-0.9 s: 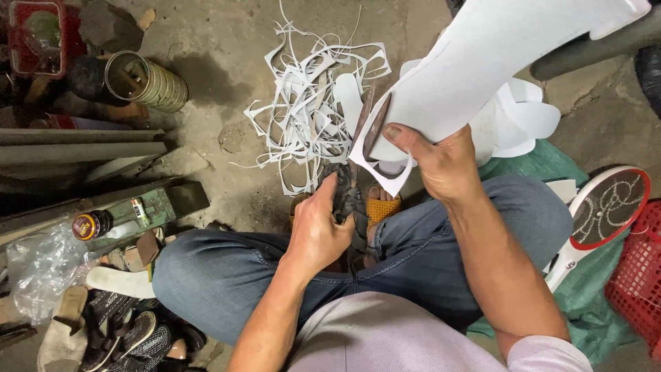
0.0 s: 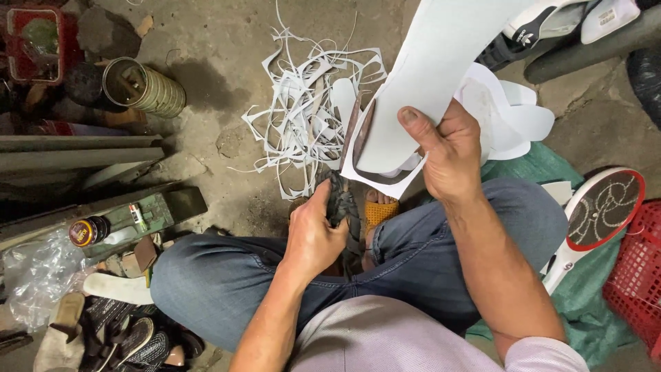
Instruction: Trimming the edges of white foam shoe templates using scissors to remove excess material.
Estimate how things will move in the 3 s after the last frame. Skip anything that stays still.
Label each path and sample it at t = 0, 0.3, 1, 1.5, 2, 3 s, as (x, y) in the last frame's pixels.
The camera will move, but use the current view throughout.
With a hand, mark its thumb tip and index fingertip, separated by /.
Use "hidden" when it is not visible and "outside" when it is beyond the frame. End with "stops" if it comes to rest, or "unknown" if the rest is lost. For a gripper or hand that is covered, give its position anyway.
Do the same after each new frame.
white foam shoe template sheet: (429, 72) (427, 73) (415, 79) (403, 87) (401, 91) (386, 110)
right hand: (407, 108)/(411, 97) (406, 106)/(410, 98) (398, 113)/(401, 107) (415, 97)/(409, 90) (410, 98)/(405, 97) (413, 107)/(412, 110)

